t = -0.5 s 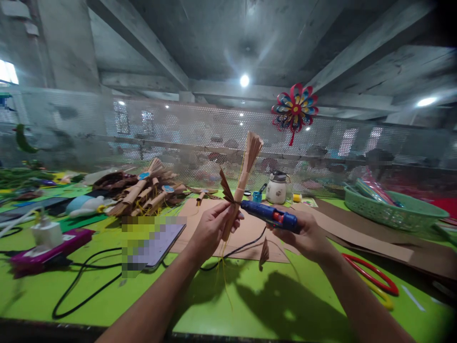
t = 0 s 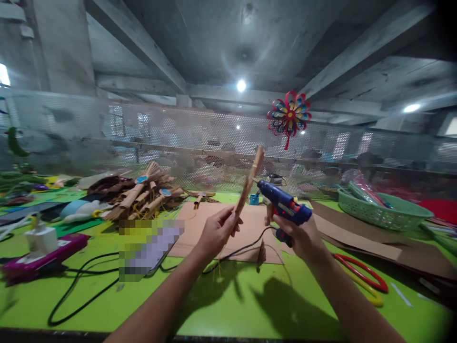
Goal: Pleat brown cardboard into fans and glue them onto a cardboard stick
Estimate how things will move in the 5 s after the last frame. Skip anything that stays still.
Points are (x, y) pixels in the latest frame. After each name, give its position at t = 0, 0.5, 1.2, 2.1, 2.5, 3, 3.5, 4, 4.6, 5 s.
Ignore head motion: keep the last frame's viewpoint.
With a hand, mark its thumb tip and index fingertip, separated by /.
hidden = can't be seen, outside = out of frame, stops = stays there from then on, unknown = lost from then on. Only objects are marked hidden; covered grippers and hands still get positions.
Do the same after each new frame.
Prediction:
cardboard stick with pleated fans: (246, 191) (254, 196) (269, 191) (246, 200) (238, 200) stops
blue hot glue gun: (286, 205) (277, 210) (271, 218) (295, 204) (279, 211) (269, 214) (266, 215) (268, 213) stops
left hand: (240, 215)/(243, 212) (249, 221)/(252, 212) (257, 226)/(262, 222) (240, 218)/(244, 215) (233, 215)/(237, 217) (230, 213)/(235, 214) stops
right hand: (274, 217)/(270, 213) (254, 220)/(254, 209) (255, 222)/(259, 219) (279, 211)/(277, 208) (273, 226)/(268, 222) (272, 229)/(264, 233) (269, 226)/(266, 239) (272, 226)/(269, 238) stops

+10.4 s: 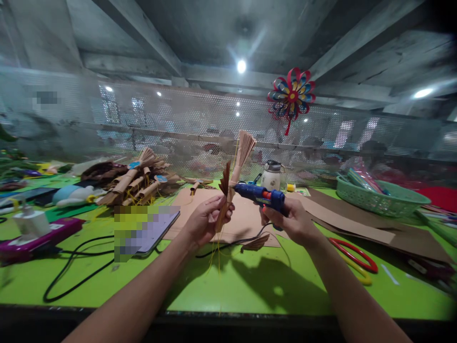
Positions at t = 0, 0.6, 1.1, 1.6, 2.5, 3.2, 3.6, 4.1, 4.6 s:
cardboard stick with pleated fans: (232, 185) (226, 180) (224, 179) (224, 180) (228, 185) (237, 182) (237, 182) (233, 183) (240, 186)
blue hot glue gun: (264, 196) (273, 194) (272, 194) (257, 197) (236, 201) stops
left hand: (225, 200)/(231, 198) (219, 194)/(225, 194) (218, 193)/(223, 195) (218, 193)/(224, 194) (223, 196)/(226, 200) (231, 202)/(233, 197) (231, 201)/(233, 197) (228, 200)/(229, 200) (233, 204)/(237, 200)
right hand: (264, 211)/(265, 219) (276, 208)/(272, 220) (273, 209)/(270, 220) (255, 210)/(254, 201) (245, 187)/(248, 192) (232, 200)/(237, 210) (232, 200)/(233, 213) (230, 203)/(229, 216) (230, 200)/(234, 219)

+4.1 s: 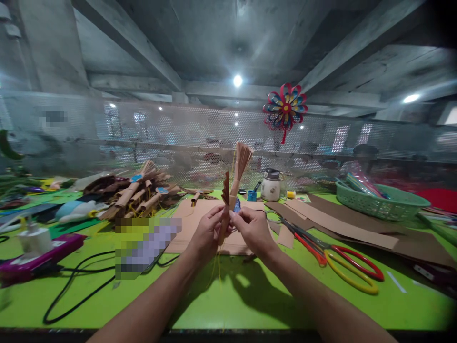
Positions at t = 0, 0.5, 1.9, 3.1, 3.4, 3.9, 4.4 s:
right hand: (231, 213)/(231, 226) (231, 210)/(235, 229) (232, 209)/(241, 229) (230, 215)/(236, 232) (232, 213)/(236, 229) (234, 212)/(238, 229) (246, 197)/(242, 197)

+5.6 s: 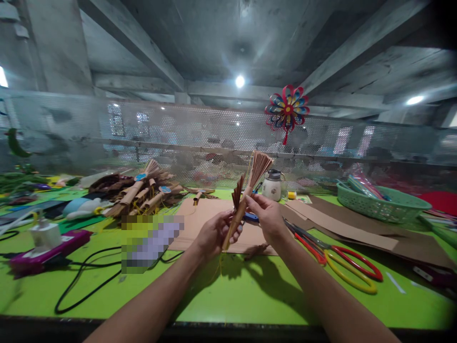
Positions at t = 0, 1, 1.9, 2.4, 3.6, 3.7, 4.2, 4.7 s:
cardboard stick with pleated fans: (243, 203) (222, 197) (226, 191) (222, 193) (225, 199) (225, 199) (218, 191) (225, 192)
blue hot glue gun: (250, 216) (238, 212) (237, 215) (239, 216) (240, 216) (240, 216) (264, 189) (256, 198)
left hand: (233, 213)/(240, 217) (218, 206)/(223, 204) (225, 205)/(227, 206) (224, 205)/(222, 206) (226, 207)/(228, 210) (226, 207)/(228, 209) (217, 201)/(223, 202) (221, 205)/(228, 207)
right hand: (247, 199)/(243, 200) (245, 213)/(243, 212) (244, 214)/(243, 212) (258, 210)/(254, 214) unknown

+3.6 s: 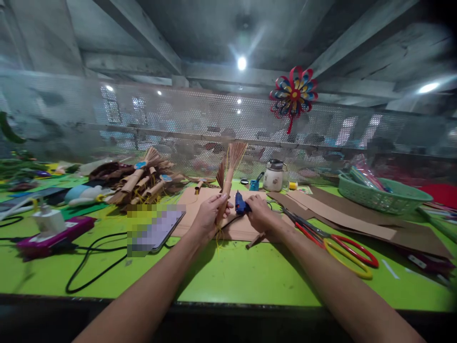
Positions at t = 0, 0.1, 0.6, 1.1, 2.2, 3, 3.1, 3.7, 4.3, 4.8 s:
cardboard stick with pleated fans: (227, 188) (227, 187) (221, 180) (227, 180) (229, 181) stops
blue hot glue gun: (242, 204) (242, 204) (272, 177) (263, 186) (260, 186) (259, 190) stops
left hand: (228, 196)/(230, 198) (228, 196)/(230, 198) (219, 189)/(225, 191) (223, 194)/(231, 196) (227, 194)/(232, 196) stops

